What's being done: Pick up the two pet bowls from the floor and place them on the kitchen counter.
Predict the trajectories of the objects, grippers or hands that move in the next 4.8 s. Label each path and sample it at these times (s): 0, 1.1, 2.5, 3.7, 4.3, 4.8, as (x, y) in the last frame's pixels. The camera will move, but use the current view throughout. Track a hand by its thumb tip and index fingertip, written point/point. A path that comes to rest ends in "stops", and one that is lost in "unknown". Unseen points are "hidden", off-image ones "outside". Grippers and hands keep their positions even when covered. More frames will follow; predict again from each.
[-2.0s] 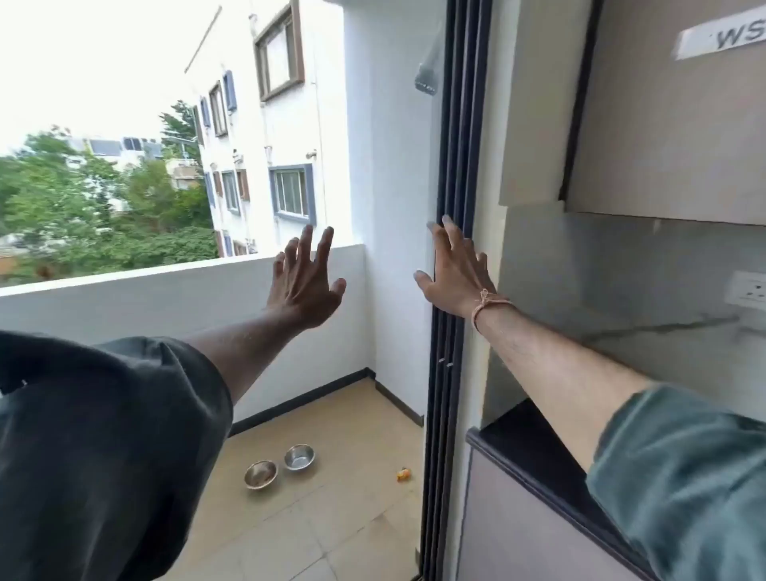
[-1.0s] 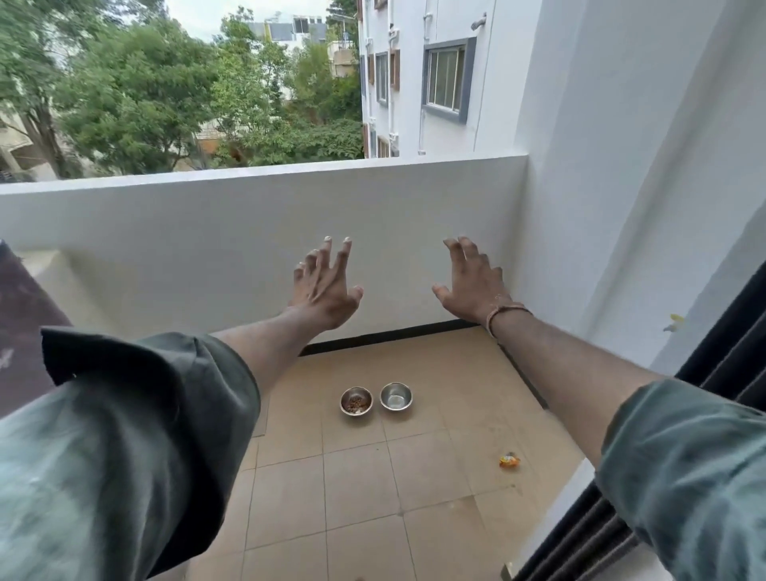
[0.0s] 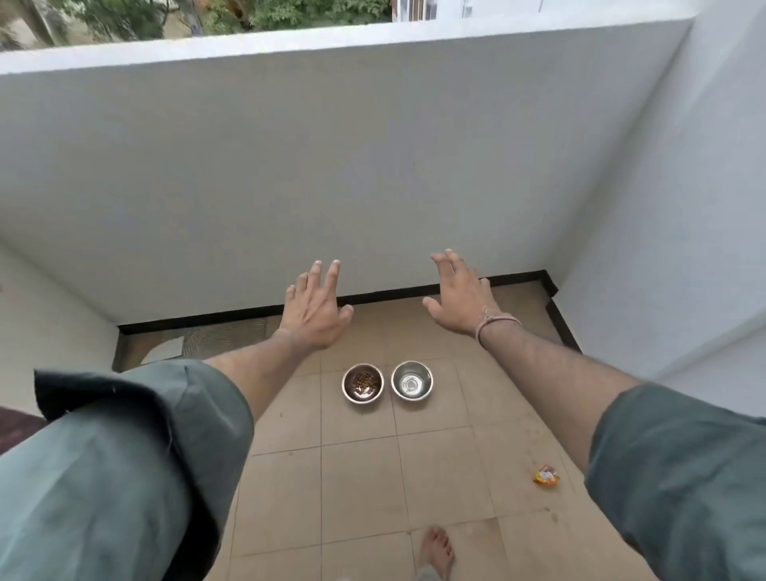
steel bowl with kibble: (363, 383) (363, 383) (362, 372) (365, 220) (434, 154) (554, 167)
steel water bowl: (412, 381) (412, 381) (413, 369) (445, 235) (586, 199) outside
left hand: (350, 303)/(333, 260) (358, 347)/(349, 331) (348, 387)/(349, 378) (335, 224)/(339, 225) (383, 138)/(392, 149) (497, 117)/(499, 138)
right hand: (426, 301)/(436, 258) (413, 347)/(417, 331) (424, 385)/(427, 378) (471, 252)/(464, 250) (649, 227)/(637, 235) outside

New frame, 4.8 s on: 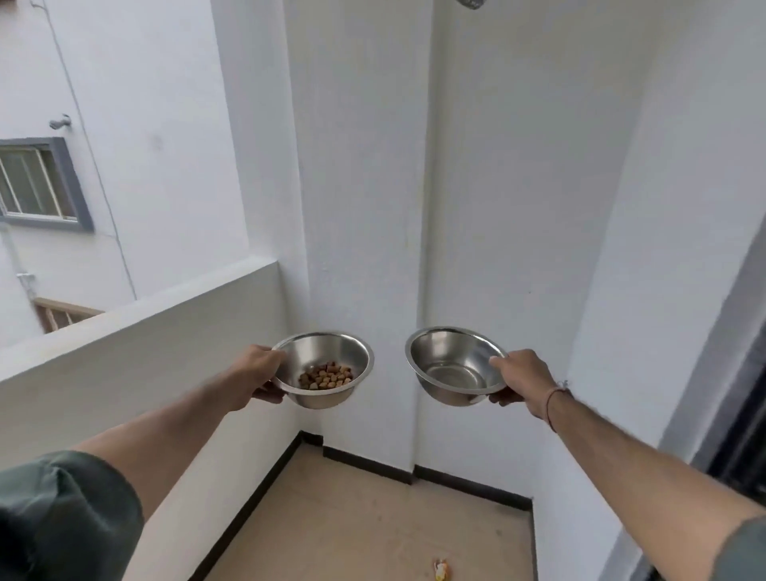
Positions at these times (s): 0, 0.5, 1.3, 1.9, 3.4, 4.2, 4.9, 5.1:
steel bowl with kibble: (321, 369) (479, 402) outside outside outside outside outside outside
steel water bowl: (457, 365) (652, 435) outside outside outside outside outside outside
left hand: (278, 364)/(287, 374) (433, 382)/(440, 393) (747, 467)/(753, 482) outside outside outside outside outside
right hand: (500, 367)/(496, 373) (727, 456)/(718, 466) outside outside outside outside outside outside

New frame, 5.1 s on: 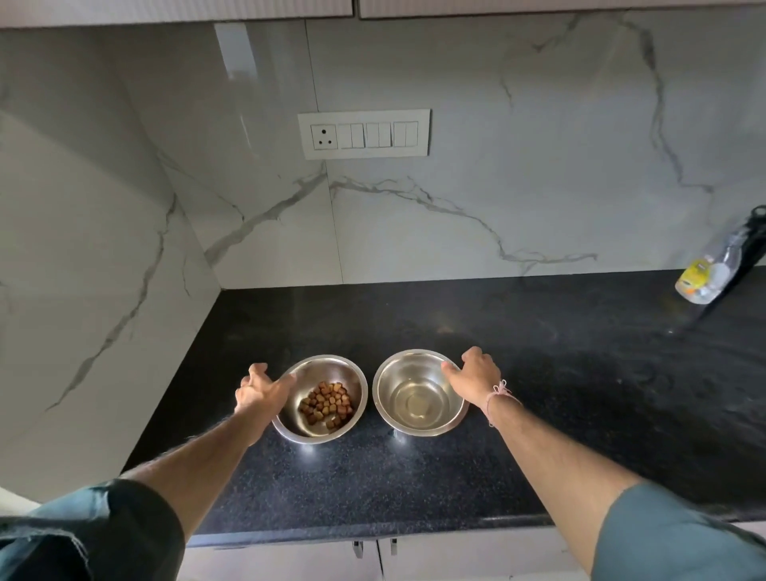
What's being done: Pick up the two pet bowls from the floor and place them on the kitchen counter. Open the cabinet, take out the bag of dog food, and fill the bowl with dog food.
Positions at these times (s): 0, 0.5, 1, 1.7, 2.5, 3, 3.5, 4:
steel bowl with kibble: (320, 399) (342, 358) stops
cabinet door with instruction sheet: (527, 6) (527, 6) (527, 6) outside hidden hidden outside outside
left hand: (294, 374)/(263, 365) (299, 290)/(270, 269) (296, 148)/(263, 115) (385, 61)/(396, 22) outside outside outside outside/(268, 25)
right hand: (445, 362)/(466, 360) (409, 283)/(432, 266) (367, 152)/(392, 123) outside unknown

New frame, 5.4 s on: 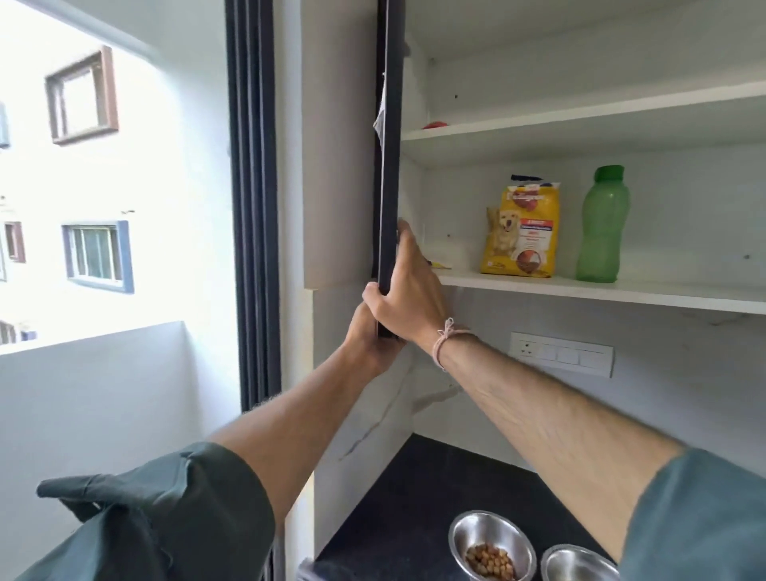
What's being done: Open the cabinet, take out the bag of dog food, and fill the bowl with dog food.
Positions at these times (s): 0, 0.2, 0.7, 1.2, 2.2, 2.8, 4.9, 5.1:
cabinet door labeled WS 19: (387, 156) (349, 154) (315, 155) (382, 289) stops
yellow Pedigree dog food bag: (523, 229) (523, 229) (523, 229) (523, 229) (515, 228) (503, 224) (432, 446) (425, 454)
right hand: (371, 282)/(400, 216) (296, 281)/(331, 215) (230, 274)/(271, 220) (443, 263)/(464, 243) (518, 266)/(528, 257) (492, 267)/(506, 252) (457, 468)/(453, 450) (436, 478)/(447, 460)

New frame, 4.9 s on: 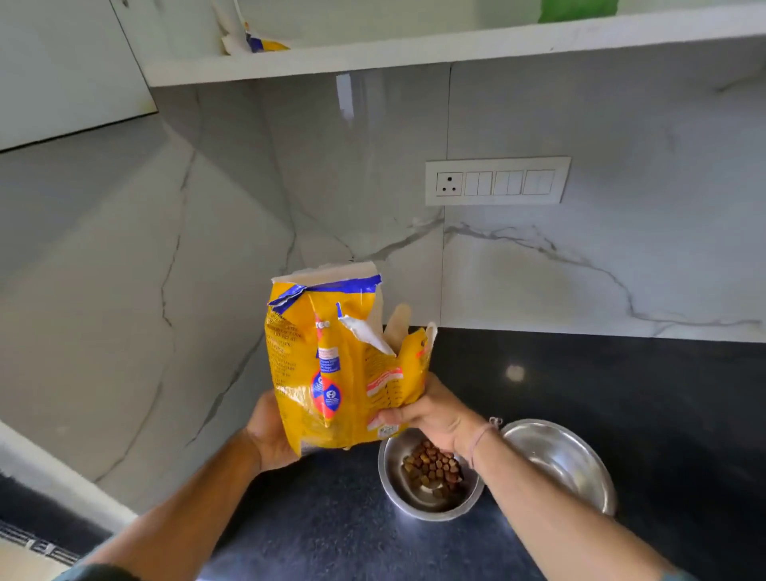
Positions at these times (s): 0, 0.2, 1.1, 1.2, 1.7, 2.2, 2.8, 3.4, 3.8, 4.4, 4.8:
yellow Pedigree dog food bag: (337, 363) (324, 379) (324, 422) (327, 421) (334, 413) (347, 408) (346, 409) (348, 409) (344, 408) stops
left hand: (312, 372)/(342, 384) (276, 391)/(307, 394) (264, 406)/(303, 403) (270, 402)/(306, 398) (278, 394)/(299, 388) (287, 382)/(309, 378) (287, 388)/(314, 386) stops
right hand: (374, 418)/(366, 378) (345, 438)/(360, 389) (323, 470)/(341, 436) (328, 468)/(340, 437) (333, 460)/(339, 432) (322, 471)/(337, 430) (324, 468)/(343, 427) (331, 463)/(347, 426) (333, 461)/(345, 427) (340, 451)/(346, 425) (343, 450)/(348, 423)

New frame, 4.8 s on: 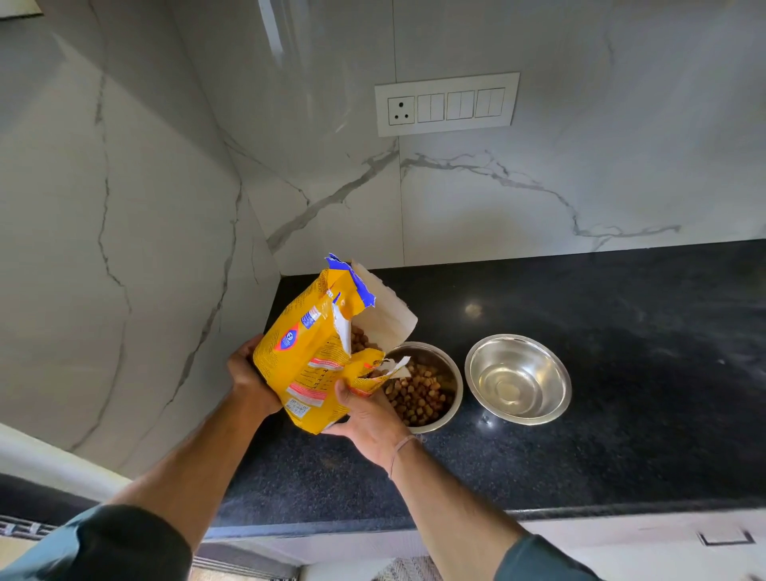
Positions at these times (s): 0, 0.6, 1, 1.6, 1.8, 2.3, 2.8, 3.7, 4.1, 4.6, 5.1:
yellow Pedigree dog food bag: (323, 341) (324, 343) (327, 343) (333, 343) (332, 343) (332, 344) (337, 340) stops
left hand: (263, 340)/(291, 334) (262, 338)/(288, 335) (265, 338)/(293, 334) (266, 336)/(293, 334) (268, 335)/(295, 334) (266, 335)/(290, 336) (269, 329)/(294, 330) stops

